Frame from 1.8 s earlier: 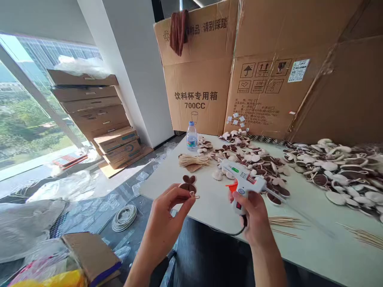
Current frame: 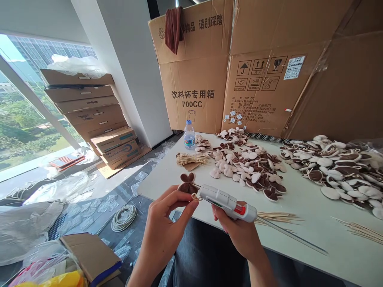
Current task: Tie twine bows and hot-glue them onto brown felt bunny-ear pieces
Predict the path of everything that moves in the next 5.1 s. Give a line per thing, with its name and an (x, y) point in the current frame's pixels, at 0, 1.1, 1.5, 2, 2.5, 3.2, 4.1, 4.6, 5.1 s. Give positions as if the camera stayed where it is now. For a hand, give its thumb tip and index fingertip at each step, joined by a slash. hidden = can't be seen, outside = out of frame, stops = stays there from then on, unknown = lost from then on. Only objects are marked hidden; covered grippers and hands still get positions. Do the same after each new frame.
white hot glue gun: (226, 204) (230, 209) (233, 211) (242, 204) (244, 198) (247, 203) (242, 215) (243, 219) (244, 220)
brown felt bunny-ear piece: (188, 183) (190, 186) (190, 186) (189, 186) (207, 198) (209, 193) (201, 195) stops
twine bow: (196, 197) (197, 202) (197, 202) (196, 201) (214, 213) (202, 204) (201, 202) stops
left hand: (196, 201)/(198, 205) (199, 206)/(198, 210) (198, 206)/(197, 210) (197, 206)/(196, 209) (217, 215)/(215, 222) (203, 206)/(204, 209) (202, 204)/(198, 207) (201, 205)/(195, 206) (201, 203)/(195, 205)
right hand: (212, 203)/(216, 218) (214, 206)/(222, 225) (217, 208)/(228, 231) (223, 201)/(220, 214) (217, 203)/(217, 200) (216, 198)/(217, 204) (207, 203)/(207, 204) (204, 205)/(204, 201) (204, 207)/(203, 204)

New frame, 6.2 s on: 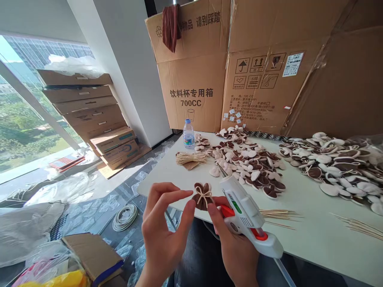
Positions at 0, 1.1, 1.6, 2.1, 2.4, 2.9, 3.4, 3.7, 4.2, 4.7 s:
white hot glue gun: (246, 214) (242, 209) (235, 208) (232, 209) (237, 205) (233, 209) (233, 208) (231, 210) (232, 208) (229, 208)
brown felt bunny-ear piece: (202, 196) (197, 199) (194, 200) (192, 200) (197, 199) (193, 200) stops
twine bow: (203, 195) (199, 198) (194, 199) (193, 199) (198, 198) (194, 199) stops
left hand: (188, 199)/(192, 194) (195, 197)/(195, 202) (196, 197)/(193, 211) (195, 195)/(191, 212) (192, 197)/(195, 206) (194, 197)/(193, 212) (194, 200)/(195, 210) (191, 199)/(192, 211) stops
right hand: (211, 202)/(213, 205) (209, 203)/(217, 227) (204, 206)/(206, 214) (201, 207)/(200, 208) (207, 203)/(207, 204) (203, 205)/(202, 207) (203, 205)/(203, 207) (201, 205)/(199, 206) (202, 204)/(201, 205) (200, 203)/(199, 202)

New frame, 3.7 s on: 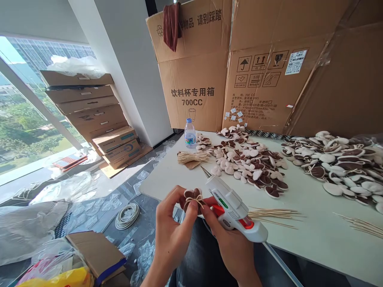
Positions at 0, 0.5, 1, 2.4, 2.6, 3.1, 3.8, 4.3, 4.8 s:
white hot glue gun: (233, 209) (234, 207) (231, 207) (233, 206) (232, 207) (225, 182) (204, 187) (202, 184) (204, 183)
brown felt bunny-ear piece: (193, 200) (195, 198) (192, 198) (192, 198) (192, 199) (208, 202) (205, 207) (211, 211) (201, 202)
twine bow: (193, 200) (196, 198) (194, 197) (194, 199) (194, 200) (209, 200) (206, 205) (214, 208) (205, 198)
left hand: (193, 198)/(194, 210) (194, 199)/(194, 210) (193, 196)/(195, 209) (197, 196)/(199, 207) (196, 195)/(198, 207) (213, 200)/(213, 203) (207, 203)/(206, 208) (215, 208)/(213, 212) (206, 198)/(206, 204)
right hand: (203, 204)/(201, 205) (204, 203)/(203, 203) (202, 202)/(201, 201) (204, 201)/(202, 202) (203, 204)/(203, 203) (216, 187)/(212, 188) (204, 199)/(207, 197) (206, 198)/(208, 193) (219, 185)/(213, 194)

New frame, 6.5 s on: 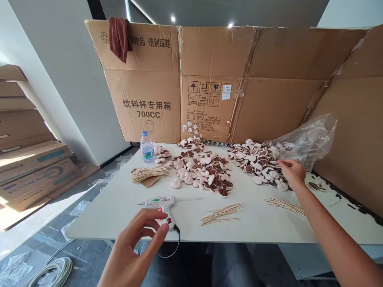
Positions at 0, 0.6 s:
left hand: (168, 224)/(166, 216) (169, 226)/(167, 234)
right hand: (278, 157)/(278, 154) (234, 202)/(232, 205)

